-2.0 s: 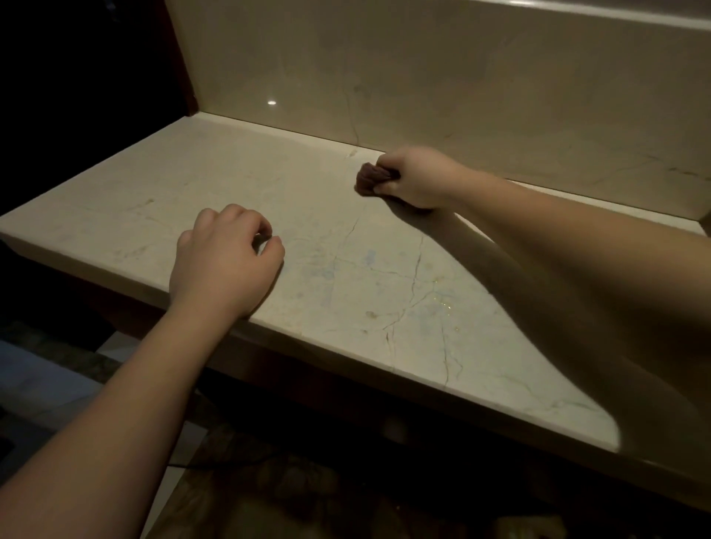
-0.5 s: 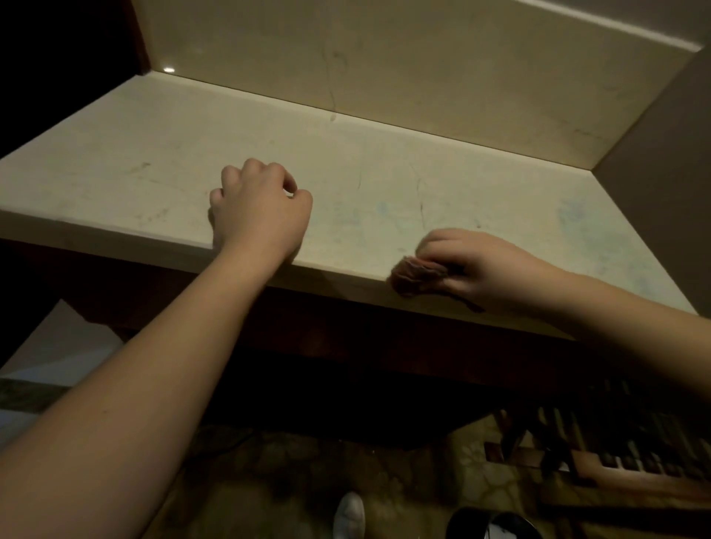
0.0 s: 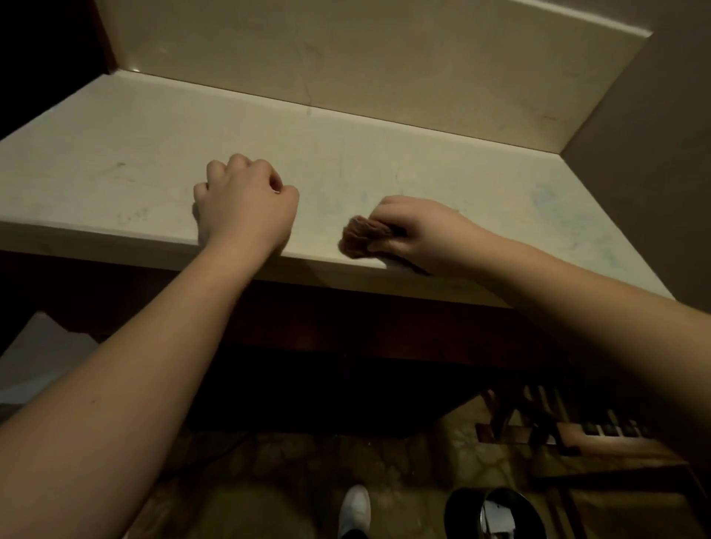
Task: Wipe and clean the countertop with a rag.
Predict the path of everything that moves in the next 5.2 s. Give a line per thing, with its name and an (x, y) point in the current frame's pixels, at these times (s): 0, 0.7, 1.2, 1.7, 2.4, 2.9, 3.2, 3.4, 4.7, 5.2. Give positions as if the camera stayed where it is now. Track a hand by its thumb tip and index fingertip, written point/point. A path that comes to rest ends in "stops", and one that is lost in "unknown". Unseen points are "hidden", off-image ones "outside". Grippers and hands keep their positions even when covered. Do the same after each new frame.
brown cleaning rag: (364, 236) (403, 193) (411, 176) (438, 216) (434, 188) (391, 123) (433, 144) (396, 119) (407, 126) (406, 133)
left hand: (285, 181)/(274, 181) (285, 185)/(269, 178) (351, 185)/(337, 184) (364, 192)/(350, 189) (362, 191)/(348, 191) stops
right hand: (368, 243)/(374, 236) (406, 200)/(416, 199) (414, 181)/(420, 179) (441, 221)/(443, 219) (440, 191)/(438, 188) (402, 131)/(405, 130) (437, 150)/(450, 151) (401, 126)/(402, 129) (415, 128)/(401, 131) (414, 136)/(414, 138)

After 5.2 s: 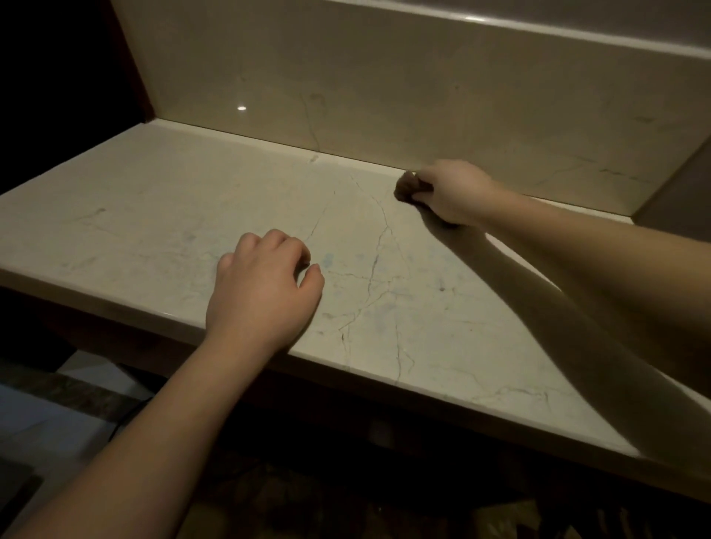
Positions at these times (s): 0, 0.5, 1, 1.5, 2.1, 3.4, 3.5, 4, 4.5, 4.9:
brown cleaning rag: (410, 186) (427, 174) (446, 232) (436, 202) (424, 207) (391, 276) (410, 320) (347, 301) (382, 327) (470, 387)
right hand: (418, 190)/(422, 191) (431, 181)/(425, 185) (454, 234)/(450, 230) (443, 208)/(449, 210) (425, 216)/(440, 213) (388, 289)/(400, 283) (408, 338)/(421, 327) (344, 316)/(357, 308) (380, 343)/(394, 334) (468, 402)/(481, 389)

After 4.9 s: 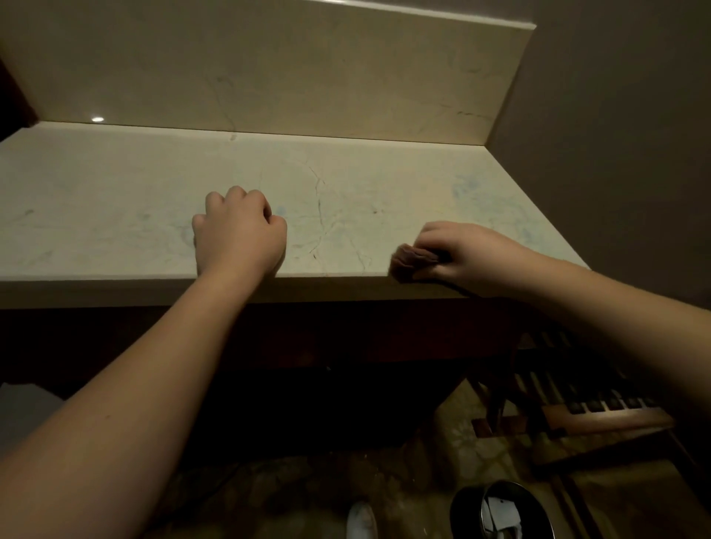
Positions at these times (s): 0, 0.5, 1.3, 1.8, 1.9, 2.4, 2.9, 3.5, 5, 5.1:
brown cleaning rag: (412, 261) (380, 220) (404, 229) (372, 185) (374, 187) (373, 187) (384, 189) (381, 172) (418, 142) (410, 138)
left hand: (269, 210)/(264, 211) (272, 209)/(265, 212) (277, 207)/(270, 209) (355, 209)/(343, 206) (356, 213)/(342, 210) (355, 212)/(343, 210) (355, 210)/(345, 215) stops
right hand: (414, 270)/(419, 261) (380, 229)/(395, 226) (406, 240)/(413, 232) (372, 192)/(383, 187) (374, 193)/(383, 190) (377, 194)/(379, 186) (386, 199)/(394, 190) (382, 178)/(393, 174) (422, 146)/(428, 150) (410, 145)/(416, 147)

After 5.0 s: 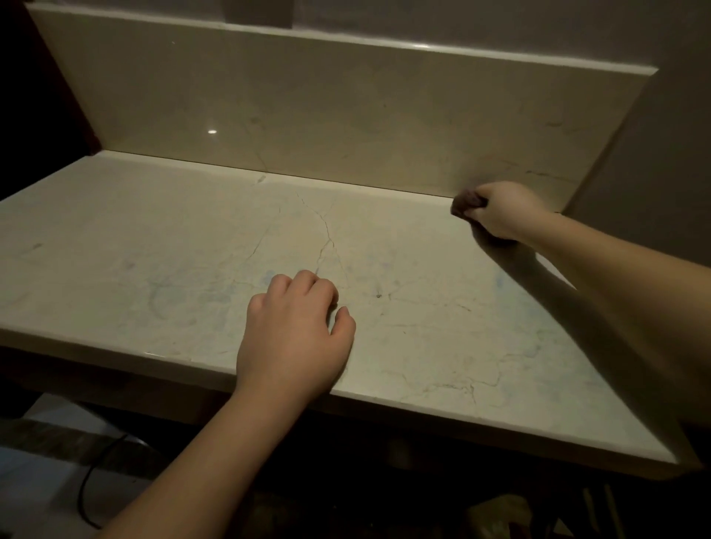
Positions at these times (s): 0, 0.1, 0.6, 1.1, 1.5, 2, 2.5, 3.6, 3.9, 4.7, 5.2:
brown cleaning rag: (465, 203) (454, 199) (457, 197) (451, 211) (442, 202) (428, 297) (429, 385) (433, 339) (466, 355) (479, 247) (525, 321)
left hand: (341, 298)/(336, 300) (343, 298)/(337, 301) (339, 300)/(333, 306) (341, 301)/(334, 305) (340, 300)/(334, 304) (338, 299)/(332, 303) (335, 298)/(332, 302) (341, 300)/(334, 297) (342, 300)/(334, 298) (423, 299)/(408, 290) (445, 305)/(430, 293)
right hand: (469, 209)/(477, 214) (453, 207)/(460, 211) (459, 206)/(469, 210) (453, 218)/(462, 221) (443, 209)/(451, 209) (435, 299)/(433, 290) (441, 385)/(433, 379) (440, 350)/(447, 341) (470, 366)/(474, 354) (477, 259)/(495, 255) (527, 331)/(537, 325)

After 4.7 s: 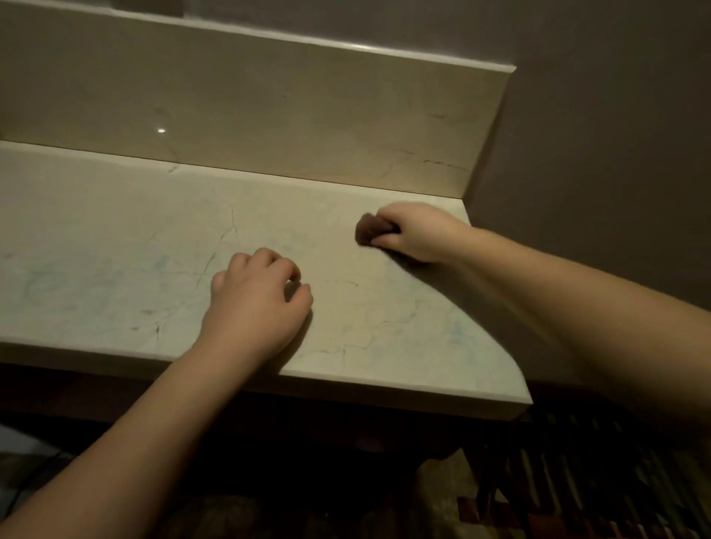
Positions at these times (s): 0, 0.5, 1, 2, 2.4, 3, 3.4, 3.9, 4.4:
brown cleaning rag: (373, 228) (401, 290) (389, 225) (430, 191) (400, 188) (430, 215) (426, 195) (419, 194) (401, 213)
left hand: (306, 274)/(298, 268) (328, 279)/(321, 270) stops
right hand: (372, 239)/(388, 235) (403, 299)/(411, 293) (390, 234)/(402, 229) (432, 192)/(424, 194) (402, 190)/(394, 190) (429, 222)/(435, 219) (424, 200)/(435, 202) (414, 202)/(425, 202) (399, 221)/(407, 218)

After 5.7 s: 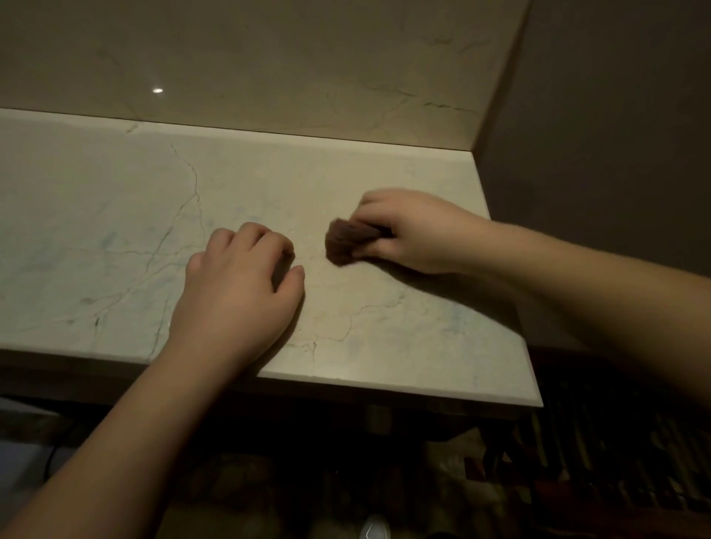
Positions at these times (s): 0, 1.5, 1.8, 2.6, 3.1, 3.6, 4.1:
brown cleaning rag: (350, 239) (440, 371) (450, 306) (445, 207) (467, 145) (493, 317) outside
left hand: (298, 256)/(291, 243) (288, 254)/(287, 242) (287, 255)/(289, 244) (284, 261)/(288, 252) (287, 255)/(289, 243) (285, 258)/(288, 245) (406, 423)/(421, 405)
right hand: (350, 246)/(345, 236) (453, 367)/(412, 356) (453, 308)/(437, 296) (442, 213)/(442, 210) (471, 148)/(478, 149) (489, 327)/(486, 327) outside

